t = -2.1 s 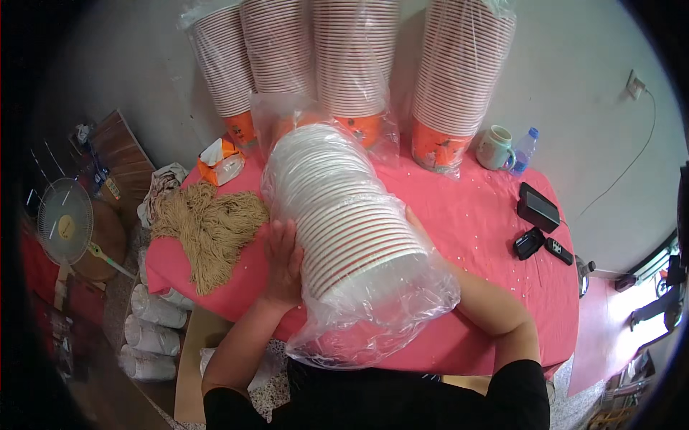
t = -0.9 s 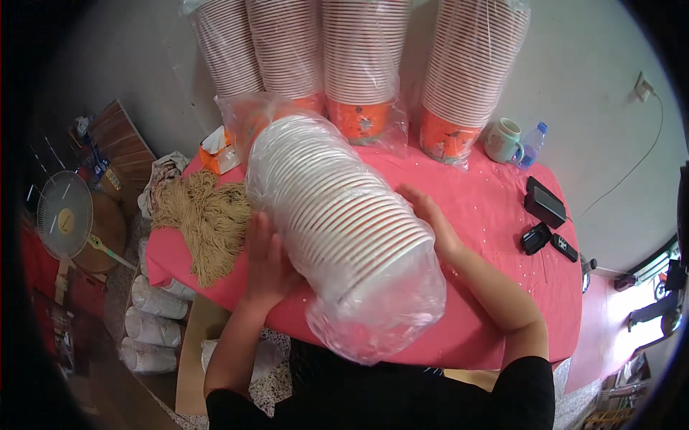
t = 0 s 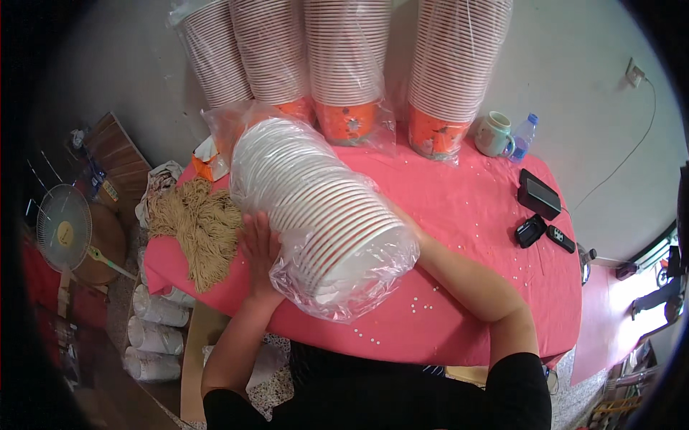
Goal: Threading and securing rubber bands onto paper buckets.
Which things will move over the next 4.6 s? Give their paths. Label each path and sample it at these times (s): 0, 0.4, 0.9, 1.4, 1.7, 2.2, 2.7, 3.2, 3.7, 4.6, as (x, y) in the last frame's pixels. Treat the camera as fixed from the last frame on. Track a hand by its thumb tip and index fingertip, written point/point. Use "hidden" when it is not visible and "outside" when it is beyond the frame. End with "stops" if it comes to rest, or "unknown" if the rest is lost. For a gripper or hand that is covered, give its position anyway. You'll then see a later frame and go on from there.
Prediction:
stack of orange paper buckets: (309, 196) (311, 193) (322, 191) (324, 193) (321, 188) (311, 179) (311, 179) (306, 183) (305, 184) (311, 190)
clear plastic sleeve: (312, 204) (311, 195) (322, 199) (324, 197) (319, 191) (304, 174) (305, 178) (298, 179) (296, 178) (302, 183)
left hand: (307, 257)/(274, 228) (292, 236)/(270, 202) (299, 241)/(294, 223) (337, 301)/(290, 248) (330, 258)/(299, 218) (292, 217)/(267, 189) (292, 235)/(243, 176) (249, 171)/(238, 154) (242, 166)/(233, 155) (244, 175)/(234, 166)
right hand: (374, 191)/(347, 202) (377, 196)/(360, 198) (390, 183)/(381, 189) (406, 171)/(384, 180) (379, 184)/(360, 185) (349, 176)/(339, 170) (396, 162)/(374, 172) (369, 171)/(347, 181) (373, 175)/(350, 187) (365, 187)/(353, 177)

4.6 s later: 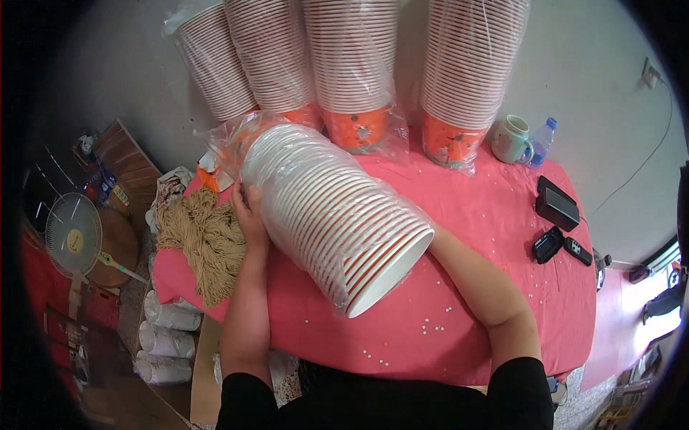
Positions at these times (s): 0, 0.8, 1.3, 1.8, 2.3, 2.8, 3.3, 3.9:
clear plastic sleeve: (312, 196) (311, 196) (313, 193) (312, 195) (314, 195) (314, 194) (299, 193) (292, 174)
left hand: (251, 188)/(241, 177) (251, 189)/(241, 179) (251, 189)/(243, 179) (248, 191)/(241, 181) (247, 191)/(237, 182) (247, 189)/(242, 180) (225, 173)/(209, 166) (258, 167)/(242, 153)
right hand: (378, 200)/(365, 188) (384, 195)/(367, 194) (386, 194)/(368, 195) (390, 188)/(368, 193) (391, 184)/(363, 196) (392, 184)/(365, 196) (415, 169)/(398, 176) (380, 181)/(355, 188)

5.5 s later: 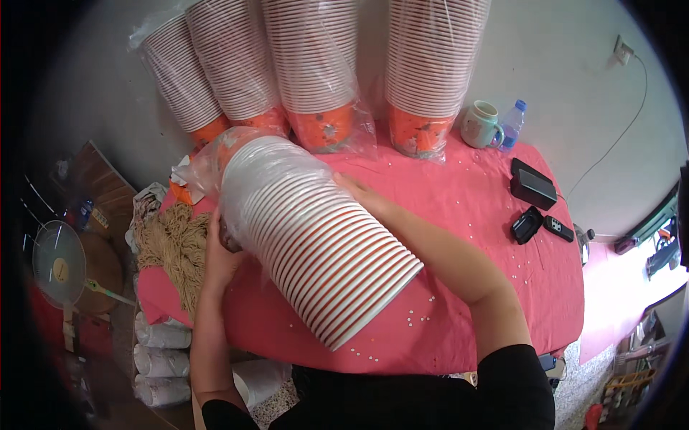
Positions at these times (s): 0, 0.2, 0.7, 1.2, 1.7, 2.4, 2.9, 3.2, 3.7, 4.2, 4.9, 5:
stack of orange paper buckets: (301, 224) (312, 217) (319, 215) (311, 216) (302, 219) (288, 218) (244, 127) (247, 84) (265, 90) (266, 97) (266, 98) (264, 92)
clear plastic sleeve: (258, 178) (267, 175) (275, 173) (266, 164) (261, 166) (261, 122) (278, 206) (278, 180) (290, 185) (301, 217) (314, 223) (310, 219)
left hand: (252, 248)/(221, 200) (252, 242)/(224, 198) (294, 280)/(234, 213) (267, 240)/(221, 176) (259, 228)/(249, 189) (232, 217)/(237, 195) (216, 188)/(226, 171) (213, 166)/(228, 158) (235, 169)/(248, 165) (261, 219)/(242, 199) (309, 213)/(256, 186) (303, 202)/(254, 179)
right hand: (336, 171)/(319, 183) (336, 165)/(322, 177) (392, 168)/(370, 182) (331, 166)/(314, 186) (312, 153)/(293, 174) (300, 123)/(274, 156) (284, 103)/(284, 124) (297, 78)/(300, 103) (318, 131)/(329, 135) (354, 169)/(357, 163) (309, 199)/(326, 149) (299, 195)/(320, 145)

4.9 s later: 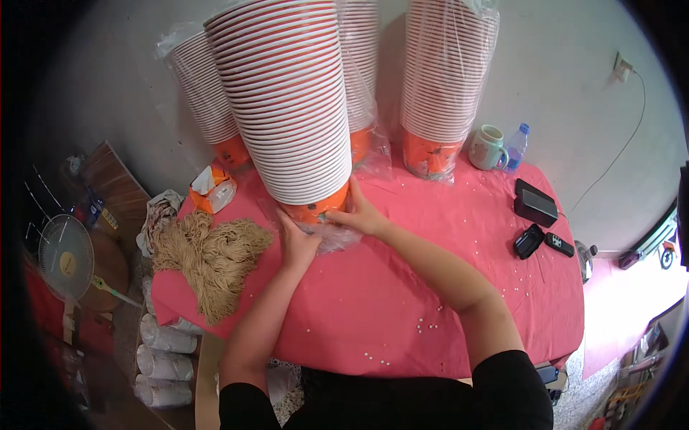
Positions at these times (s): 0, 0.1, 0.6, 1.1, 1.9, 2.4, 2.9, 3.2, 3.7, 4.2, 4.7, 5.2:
stack of orange paper buckets: (291, 116) (289, 110) (281, 102) (292, 103) (291, 110) (297, 105) (290, 108) (286, 107) (279, 106) (278, 107) (291, 124) (291, 124)
clear plastic sleeve: (332, 236) (328, 232) (320, 226) (342, 208) (340, 213) (344, 210) (342, 212) (340, 212) (337, 214) (335, 214) (308, 220) (308, 220)
orange paper bucket: hidden hidden hidden hidden hidden hidden outside outside (419, 164) (411, 193) (411, 192) (418, 224)
left hand: (328, 226)/(278, 199) (322, 216)/(276, 192) (315, 207)/(271, 189) (318, 212)/(272, 191) (320, 212)/(277, 188) (326, 212)/(270, 182) (320, 216)/(274, 189) unknown
right hand: (330, 213)/(345, 168) (320, 209)/(341, 164) (318, 199)/(343, 168) (327, 43)/(337, 37) outside outside outside outside (472, 173)/(475, 163) (440, 217)/(439, 207) (457, 205)/(449, 184) (449, 223)/(443, 214)

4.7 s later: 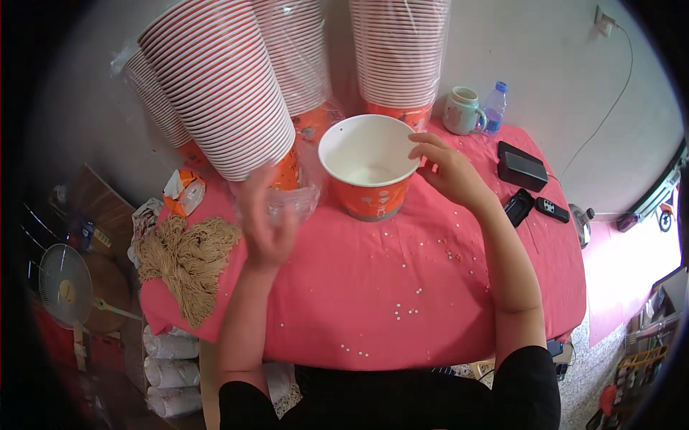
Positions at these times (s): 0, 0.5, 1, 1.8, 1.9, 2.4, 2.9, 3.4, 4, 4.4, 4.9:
stack of orange paper buckets: (224, 97) (224, 97) (224, 97) (224, 97) (224, 97) (224, 97) (224, 97) (219, 108) (213, 130) stops
clear plastic sleeve: (294, 201) (294, 201) (294, 201) (294, 201) (294, 201) (294, 201) (294, 201) (247, 206) stops
orange paper bucket: (369, 167) (374, 202) (351, 211) (354, 205) (354, 204) (356, 195) (378, 185) (371, 187) (362, 193) (356, 204) (356, 214)
left hand: (294, 207)/(280, 172) (336, 205)/(335, 187) (328, 225)/(330, 209) (349, 242)/(338, 234) (350, 242)/(339, 235) (327, 232)/(343, 220) (321, 203)/(320, 187) (298, 197)/(300, 181) (303, 220)/(303, 191) (327, 276)/(317, 245) (210, 256)/(211, 251)
right hand: (423, 174)/(410, 153) (410, 196)/(401, 187) (401, 202)/(391, 192) (400, 212)/(389, 205) (400, 212)/(389, 205) (405, 203)/(395, 195) (416, 205)/(412, 197) (402, 210)/(402, 205) (388, 220)/(387, 219) (387, 233)/(386, 230) (387, 245)/(386, 241)

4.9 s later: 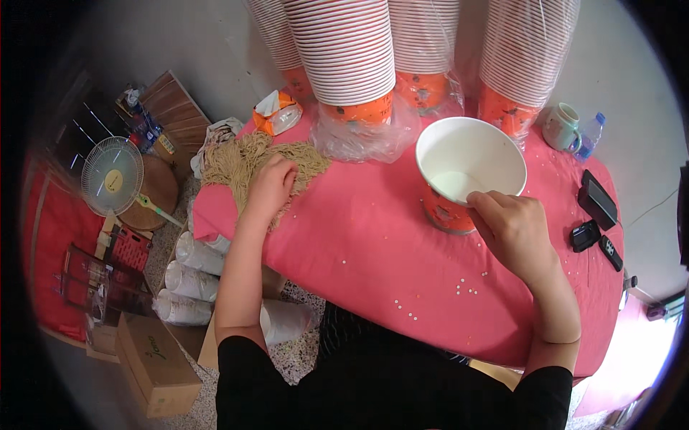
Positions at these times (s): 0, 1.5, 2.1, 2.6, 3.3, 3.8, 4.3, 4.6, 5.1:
tan rubber band: hidden hidden hidden (379, 187) (339, 205) (338, 206) (338, 207) (340, 207) (429, 193)
left hand: (293, 175)/(295, 170) (305, 174)/(308, 168) (310, 170)/(309, 165) (416, 186)/(416, 183) (422, 193)/(418, 190) (421, 191)/(417, 190) (420, 191)/(416, 187) (422, 193)/(418, 190) (418, 197)/(419, 183)
right hand: (483, 213)/(485, 209) (484, 209)/(484, 203) (484, 206)/(487, 203) (473, 221)/(475, 216) (458, 190)/(454, 181) (447, 194)/(439, 183) (443, 192)/(435, 186) (445, 190)/(439, 186) (491, 178)/(488, 171)

